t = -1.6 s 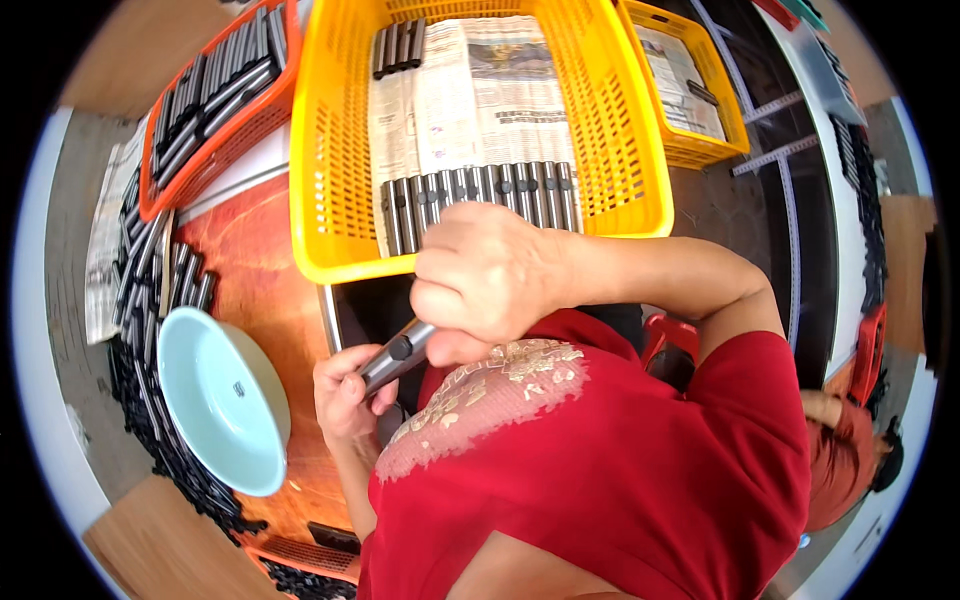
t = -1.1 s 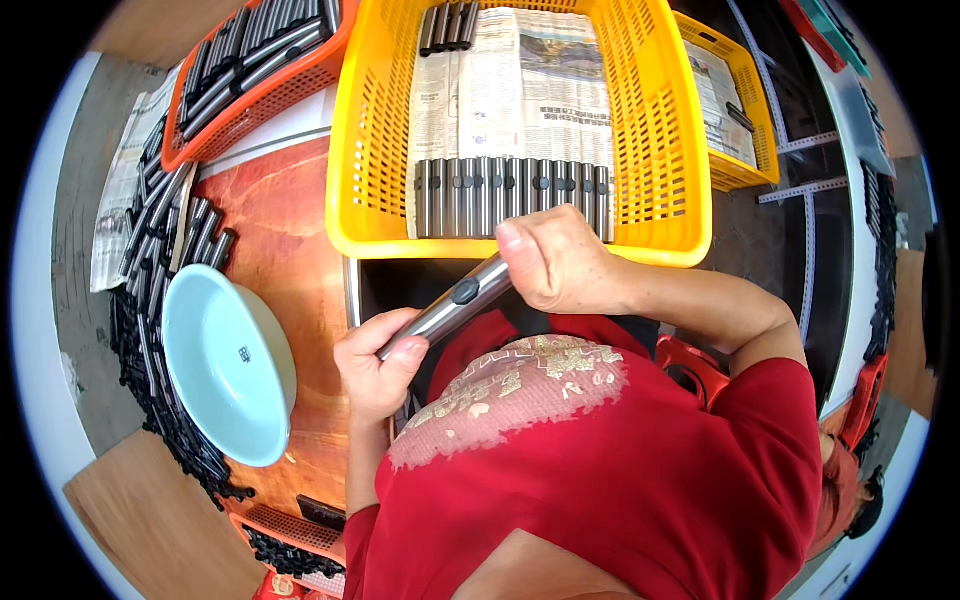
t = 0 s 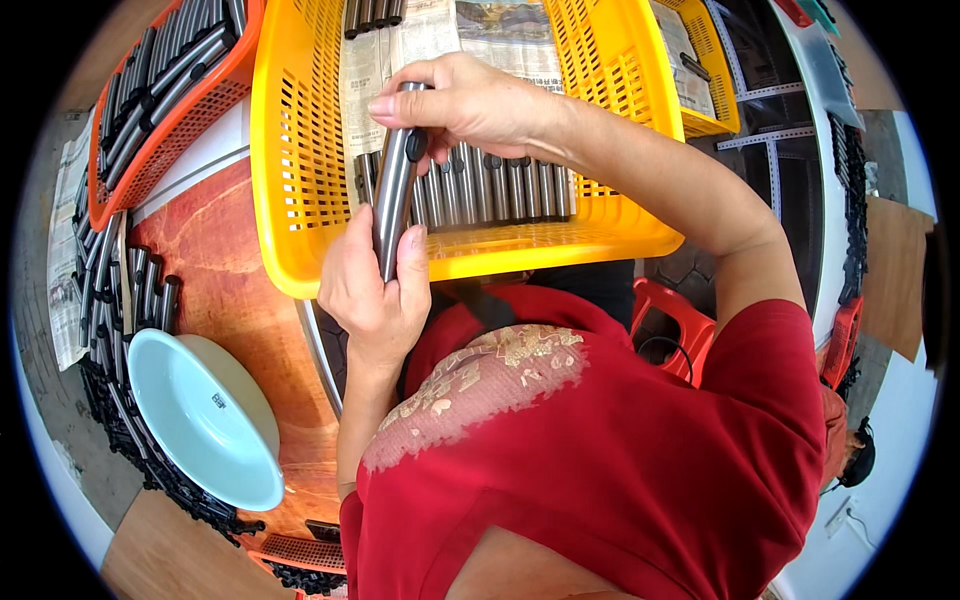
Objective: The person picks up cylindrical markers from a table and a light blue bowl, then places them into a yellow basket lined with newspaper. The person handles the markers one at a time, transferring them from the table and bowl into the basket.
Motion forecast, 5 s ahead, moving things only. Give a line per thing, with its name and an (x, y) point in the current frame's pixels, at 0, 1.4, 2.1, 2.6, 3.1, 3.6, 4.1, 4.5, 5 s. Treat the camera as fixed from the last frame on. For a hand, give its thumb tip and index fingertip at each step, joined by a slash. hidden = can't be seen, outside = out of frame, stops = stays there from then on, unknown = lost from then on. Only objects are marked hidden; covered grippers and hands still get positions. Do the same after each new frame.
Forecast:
gray cylindrical marker with black button: (398, 177) (574, 181) stops
right hand: (373, 109)/(380, 123) (577, 167)/(573, 148) (561, 159)/(556, 139) (482, 196)/(448, 132) (503, 146)/(502, 129) (556, 132)/(549, 127) (631, 71)/(626, 62) (630, 86)/(627, 76) (631, 89)/(624, 77)

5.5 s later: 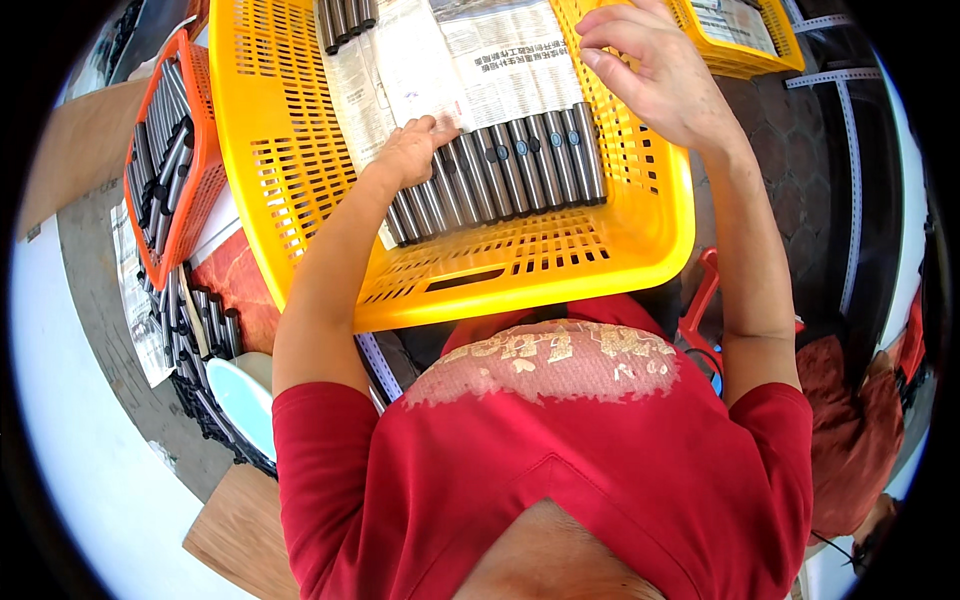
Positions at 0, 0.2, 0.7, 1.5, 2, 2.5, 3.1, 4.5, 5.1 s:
left hand: (418, 158)/(453, 132) (426, 160)/(452, 134) (485, 135)/(453, 141) (489, 137)/(515, 118) (553, 125)/(518, 118) (599, 177)/(588, 95) (591, 184)/(584, 108) (413, 132)/(387, 76) (402, 316)/(368, 291)
right hand: (601, 58)/(594, 46) (601, 58)/(593, 44) (603, 60)/(597, 44) (604, 58)/(601, 44) (604, 55)/(600, 45) (603, 58)/(597, 47) (602, 62)/(600, 53) (599, 71)/(607, 47) (558, 85)/(558, 86)

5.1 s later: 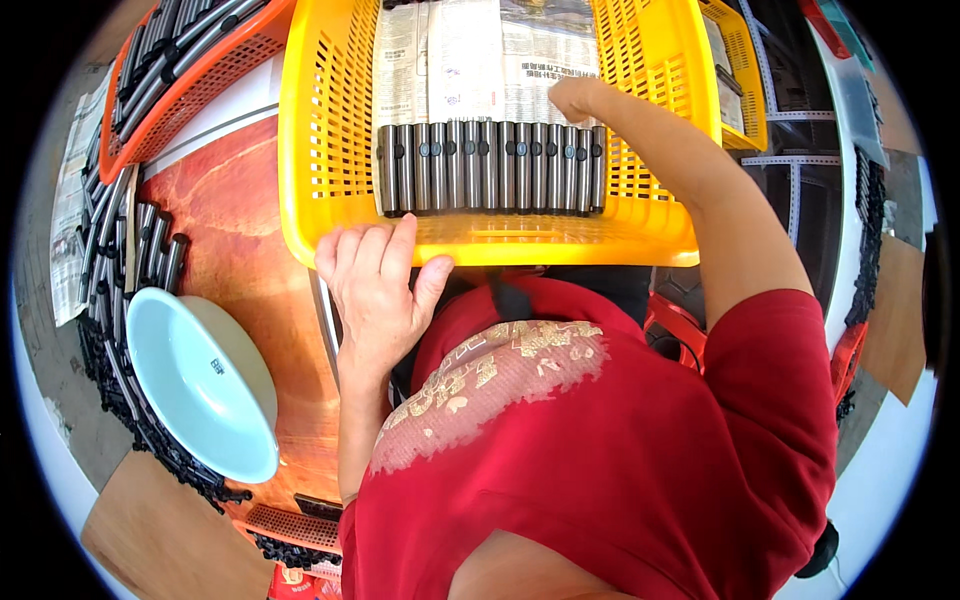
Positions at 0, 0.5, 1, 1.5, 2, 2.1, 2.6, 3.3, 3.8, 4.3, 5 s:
light blue plastic bowl: (202, 384) (202, 384) (202, 384) (202, 384) (202, 384) (202, 384) (218, 358) (246, 479) stops
gray cylindrical marker with black button: (174, 265) (174, 265) (174, 265) (174, 265) (174, 265) (174, 265) (174, 265) (174, 265) (174, 265) (189, 282) (327, 309)
gray cylindrical marker with black button: hidden hidden hidden hidden hidden hidden hidden (196, 354) (192, 342) (193, 311) (291, 332)
left hand: (447, 259)/(410, 223) (452, 259)/(412, 227) (450, 259)/(410, 230) (449, 257)/(415, 226) (433, 280)/(392, 233) (383, 320)/(330, 273) (194, 425)/(172, 426) (161, 410)/(145, 400) (203, 339)/(187, 332) (197, 291)/(179, 283) (342, 360)/(323, 279)
right hand: (581, 109)/(577, 110) (596, 140)/(595, 137) (597, 156)/(590, 144) (555, 190)/(561, 194) (558, 196)/(564, 194) (553, 188)/(560, 185) (487, 156)/(495, 153) (489, 174)/(500, 162) (495, 175)/(508, 165) (496, 182)/(511, 167) (364, 192)/(374, 174)

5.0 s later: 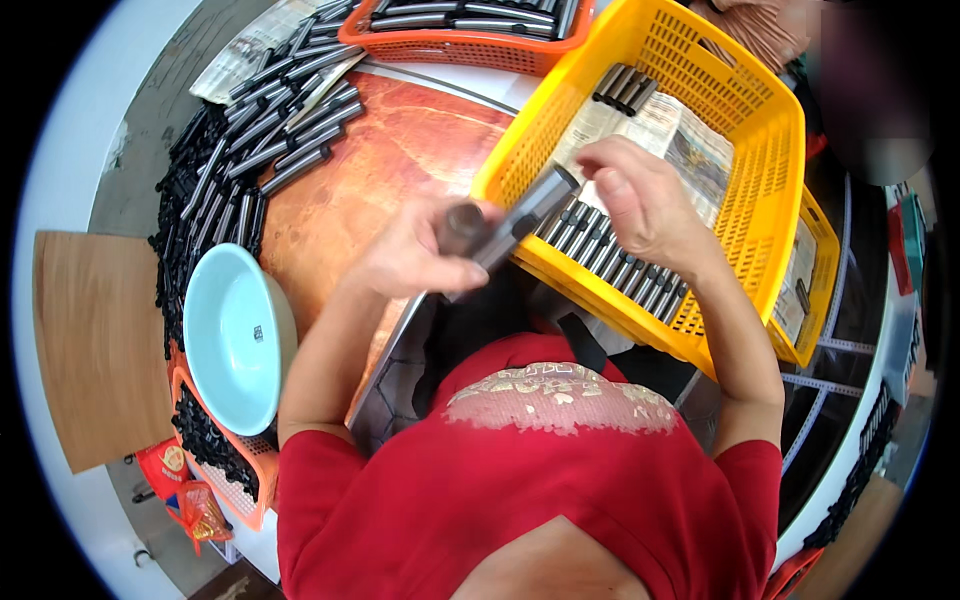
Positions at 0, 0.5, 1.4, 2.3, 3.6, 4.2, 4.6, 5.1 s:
gray cylindrical marker with black button: (514, 228) (567, 322) (601, 304) (565, 254) (585, 211) (584, 175) (591, 146) (610, 147)
gray cylindrical marker with black button: (462, 229) (541, 304) (410, 117) (440, 82) stops
left hand: (477, 275)/(496, 223) (560, 349)/(568, 320) (423, 126)/(440, 108) (508, 273)/(546, 260) (566, 231)/(540, 244) (548, 186)/(541, 224) (583, 180)/(550, 187) (457, 86)/(444, 82)
right hand: (594, 181)/(591, 182) (600, 267)/(609, 270) (654, 256)/(663, 281) (622, 207)/(640, 229) (635, 151)/(642, 202) (641, 122)/(640, 154) (644, 102)/(615, 145) (601, 136)/(604, 150)

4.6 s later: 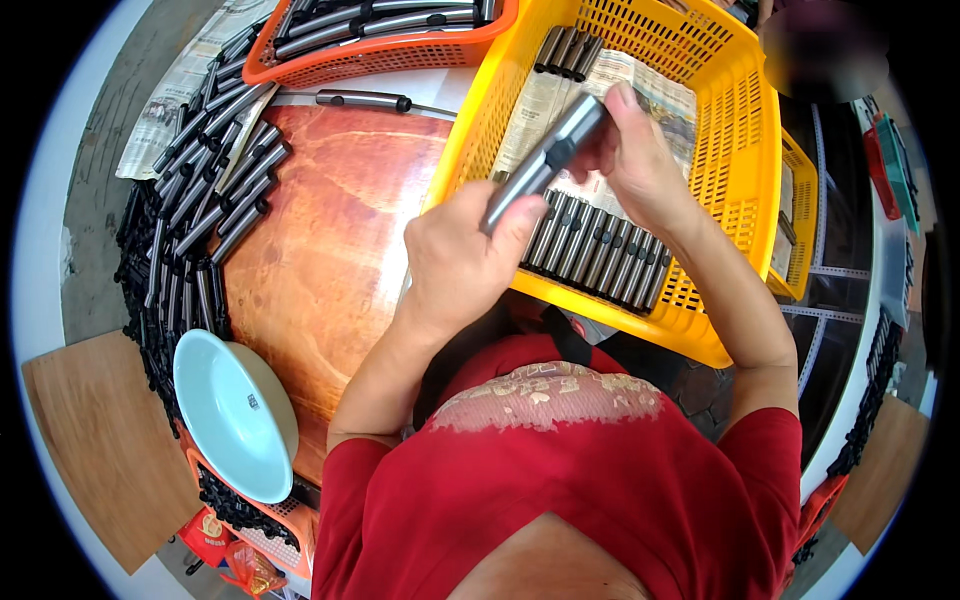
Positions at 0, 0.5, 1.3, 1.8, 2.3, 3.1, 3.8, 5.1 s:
gray cylindrical marker with black button: (545, 162) (565, 123) (519, 136) stops
gray cylindrical marker with black button: (363, 100) (363, 100) (345, 117) (412, 218) (495, 279) (551, 118) (539, 141) (528, 139)
gray cylindrical marker with black button: (240, 231) (240, 231) (240, 231) (240, 231) (240, 231) (240, 231) (240, 235) (389, 264)
left hand: (543, 206)/(506, 214) (379, 104)/(366, 100) (359, 109)/(329, 105) (419, 258)/(418, 204) (483, 313)/(479, 262) (477, 219)/(447, 162) (254, 227)/(237, 227) (337, 260)/(356, 244)
right hand: (601, 92)/(572, 148) (552, 113)/(558, 127) (510, 154)/(531, 157) (494, 103)/(495, 116) (522, 205)/(543, 233) (534, 108)/(540, 128) (530, 150)/(550, 165) (440, 265)/(474, 233)

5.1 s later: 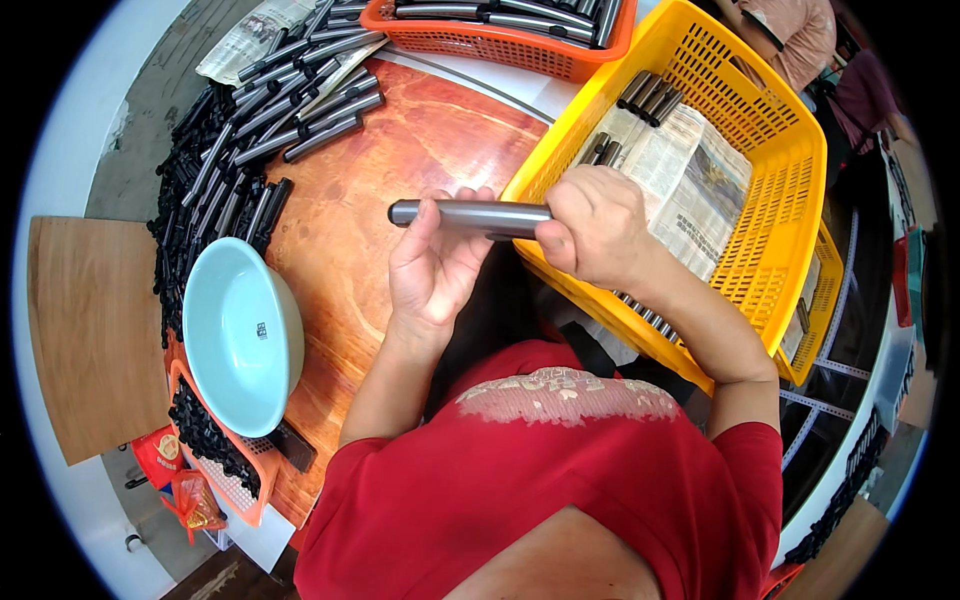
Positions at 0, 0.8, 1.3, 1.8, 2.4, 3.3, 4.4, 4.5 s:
gray cylindrical marker with black button: (480, 217) (583, 292) (610, 188) (646, 191) (625, 189) stops
gray cylindrical marker with black button: hidden hidden hidden hidden hidden (251, 156) (576, 285) (580, 274)
left hand: (422, 203)/(445, 194) (564, 319)/(531, 298) (599, 217)/(570, 220) (444, 240)/(429, 218) (258, 211)/(260, 205) (222, 147)/(215, 145) (519, 294)/(531, 299) (527, 294)/(529, 290)
right hand: (529, 231)/(565, 214) (650, 266)/(651, 293) (650, 150)/(630, 160) (652, 158)/(657, 171) (623, 179)/(634, 192) (600, 150)/(603, 149) (629, 255)/(640, 267) (637, 237)/(639, 259)

